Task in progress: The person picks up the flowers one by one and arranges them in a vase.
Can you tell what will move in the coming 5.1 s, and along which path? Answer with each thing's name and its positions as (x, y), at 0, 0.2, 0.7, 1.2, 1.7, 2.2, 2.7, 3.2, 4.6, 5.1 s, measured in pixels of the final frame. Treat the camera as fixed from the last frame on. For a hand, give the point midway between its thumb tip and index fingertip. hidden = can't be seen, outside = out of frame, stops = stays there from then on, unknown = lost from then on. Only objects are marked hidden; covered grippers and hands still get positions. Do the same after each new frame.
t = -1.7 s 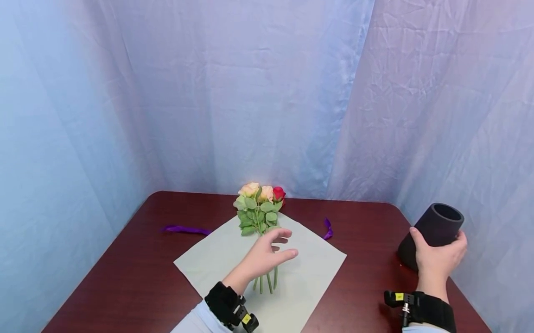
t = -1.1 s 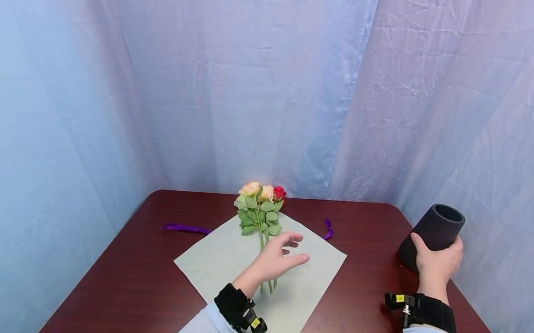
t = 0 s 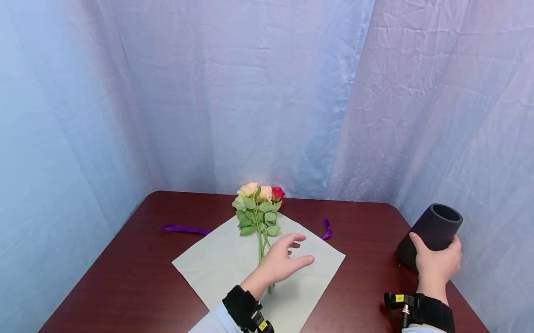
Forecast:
black vase: (430, 238) (430, 237) (428, 237) (419, 234) (403, 228) (383, 224) (365, 223) (350, 223) (343, 226) (342, 230)
left hand: (311, 246) (311, 246) (309, 246) (305, 245) (301, 243) (293, 243) (286, 242) (277, 239) stops
right hand: (437, 233) (437, 233) (433, 232) (423, 228) (406, 222) (387, 218) (369, 216) (355, 216) (349, 220) (347, 223)

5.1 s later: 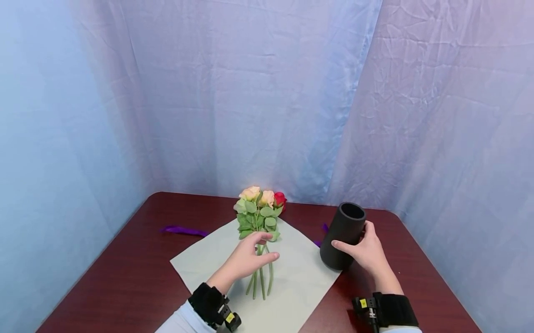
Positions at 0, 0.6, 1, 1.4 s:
left hand: (277, 244) (274, 236) (269, 227) (265, 217)

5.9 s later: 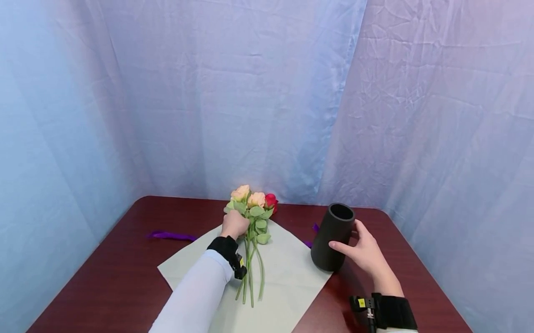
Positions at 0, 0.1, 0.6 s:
left hand: (247, 226) (248, 225) (252, 214)

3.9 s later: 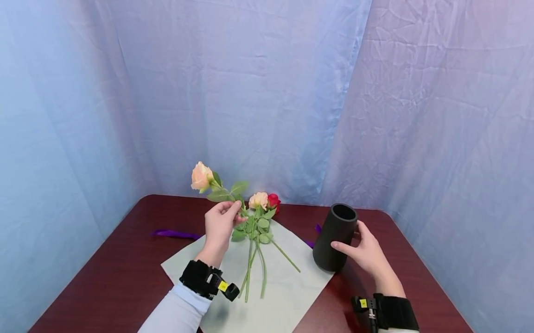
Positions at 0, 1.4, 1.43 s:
peach-yellow rose: (225, 193) (221, 169) (221, 169)
left hand: (242, 203) (241, 177) (241, 177)

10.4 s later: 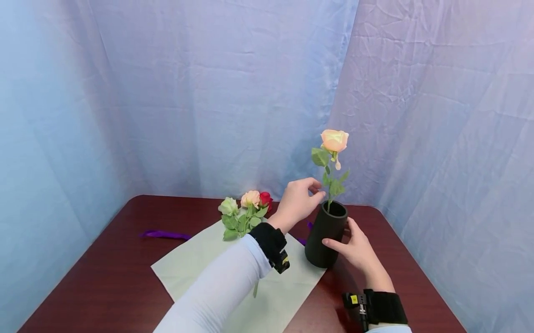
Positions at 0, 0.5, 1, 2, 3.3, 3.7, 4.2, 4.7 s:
left hand: (325, 191) (308, 181) (283, 179) (256, 188) (244, 209) (247, 219) stops

